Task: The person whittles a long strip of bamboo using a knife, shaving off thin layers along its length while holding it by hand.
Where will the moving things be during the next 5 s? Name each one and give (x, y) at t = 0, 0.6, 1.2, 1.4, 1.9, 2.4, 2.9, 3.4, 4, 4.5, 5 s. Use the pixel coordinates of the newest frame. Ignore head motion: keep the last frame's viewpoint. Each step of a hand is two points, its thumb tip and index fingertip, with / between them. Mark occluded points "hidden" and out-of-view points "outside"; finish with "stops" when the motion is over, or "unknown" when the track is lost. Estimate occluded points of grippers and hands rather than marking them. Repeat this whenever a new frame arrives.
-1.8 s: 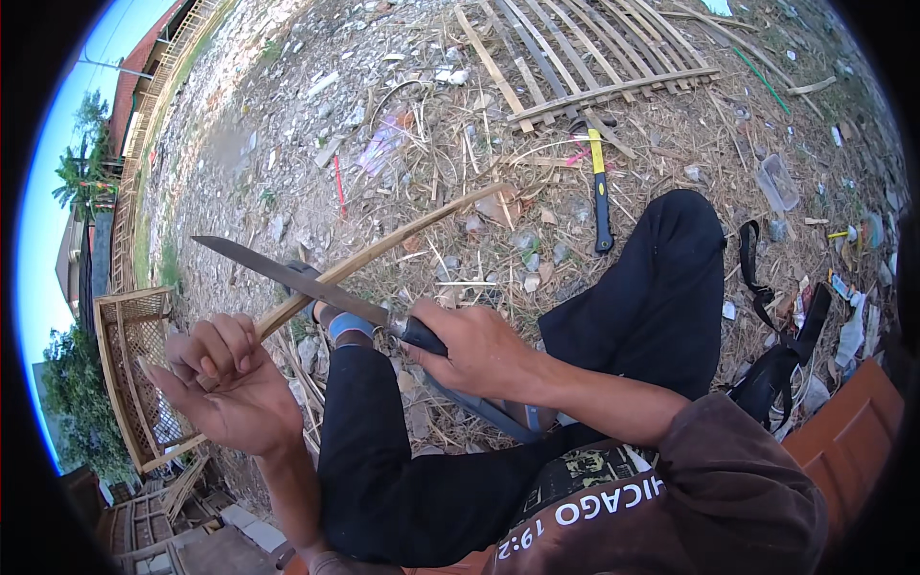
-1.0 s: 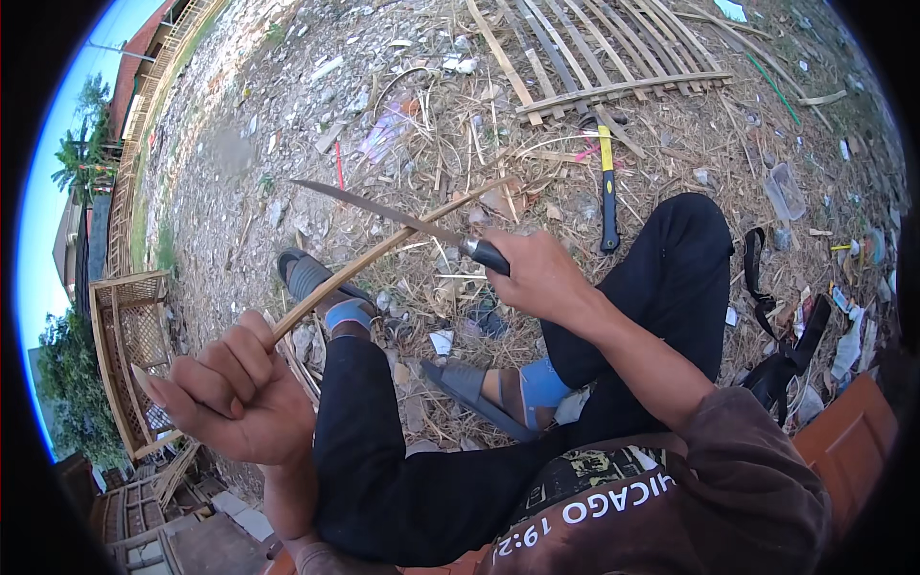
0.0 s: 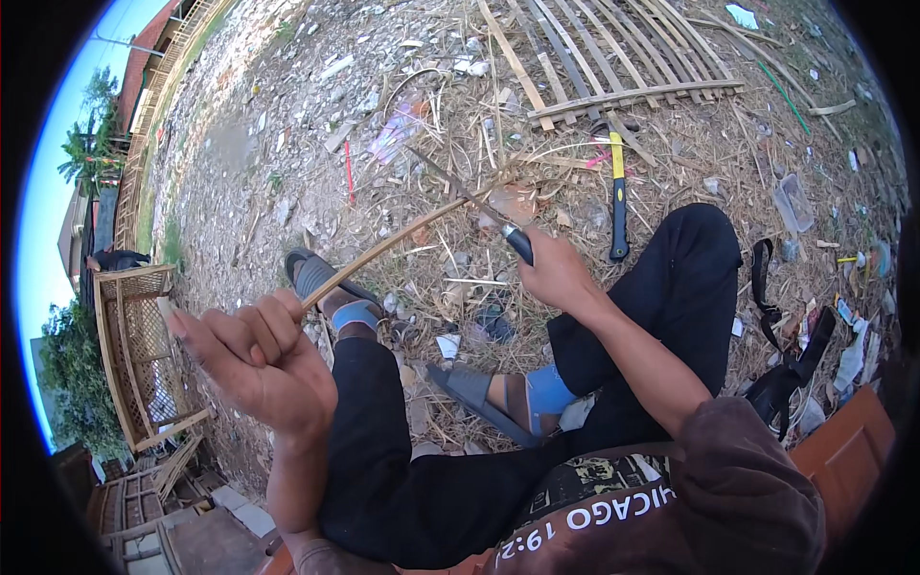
long knife with black handle: (479, 204) (522, 212) (520, 229) (519, 232) (531, 245) (529, 260) (533, 245) (449, 278) (448, 276) (528, 241) (530, 250)
long bamboo strip: (367, 256) (366, 238) (345, 276) (343, 278) (349, 276) (345, 280) (347, 282) (344, 282) (334, 290) (338, 287) (344, 282)
left hand: (170, 320)/(237, 356) (166, 286)/(219, 325) (129, 355)/(172, 380) (135, 340)/(175, 362) (139, 341)/(180, 364) (138, 342)/(177, 362) (141, 348)/(178, 365) (146, 340)/(180, 355) (141, 344)/(176, 360) (132, 341)/(170, 357) (139, 336)/(177, 353)
right hand: (524, 257)/(523, 244) (539, 257)/(547, 251) (550, 280)/(558, 266) (547, 276)/(556, 258) (549, 282)/(551, 272) (551, 289)/(553, 269) (553, 279)/(557, 269) (505, 326)/(506, 303) (502, 321)/(504, 301) (547, 276)/(552, 270) (546, 284)/(549, 274)

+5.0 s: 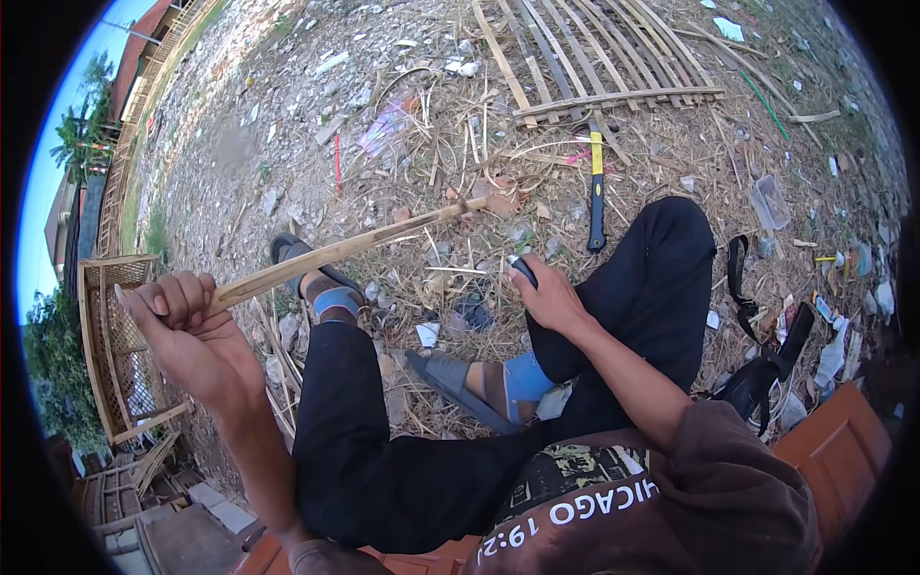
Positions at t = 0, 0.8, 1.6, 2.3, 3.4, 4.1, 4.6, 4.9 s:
long knife with black handle: (503, 241) (414, 191) (441, 184) (426, 139) (320, 185) (646, 125) (688, 149) (685, 144)
long bamboo strip: (325, 254) (255, 268) (257, 275) (278, 274) (246, 303) (309, 234) (379, 218) (391, 208)
bunch of bamboo shavings: (448, 161) (448, 161) (416, 153) (401, 135) (294, 166) (324, 173) stops
left hand: (123, 297)/(159, 315) (120, 409)/(151, 417) (126, 404)/(158, 414) (140, 381)/(172, 392) (153, 431)/(185, 442) (136, 332)/(171, 352) (191, 238)/(212, 257) (204, 225)/(222, 219)
right hand: (518, 273)/(522, 265) (426, 212)/(431, 223) (429, 220)/(443, 216) (408, 164)/(421, 165) (329, 204)/(336, 196) (651, 158)/(660, 140) (697, 194)/(707, 177) (692, 184)/(700, 163)

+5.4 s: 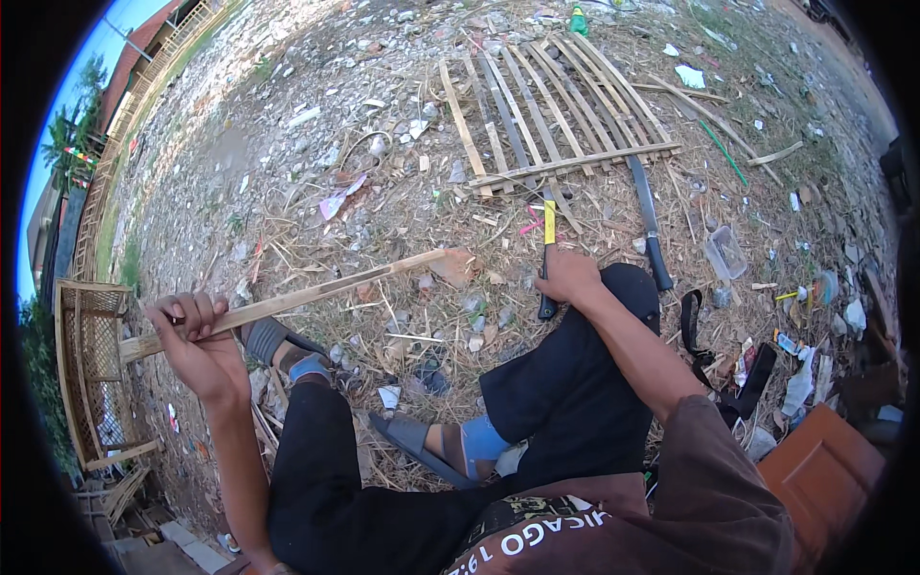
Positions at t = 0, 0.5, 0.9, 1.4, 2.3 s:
long bamboo strip: (287, 302) (272, 334) (274, 334) (275, 335) (269, 342)
yellow and black hammer: (549, 246) (543, 251) (569, 279) (730, 152) (705, 189)
left hand: (151, 306)/(181, 315) (157, 331)/(183, 342) unknown
right hand: (542, 281)/(558, 260) (535, 288)/(566, 238) (575, 290)/(577, 271) (715, 164)/(733, 144) (574, 180)/(569, 157)

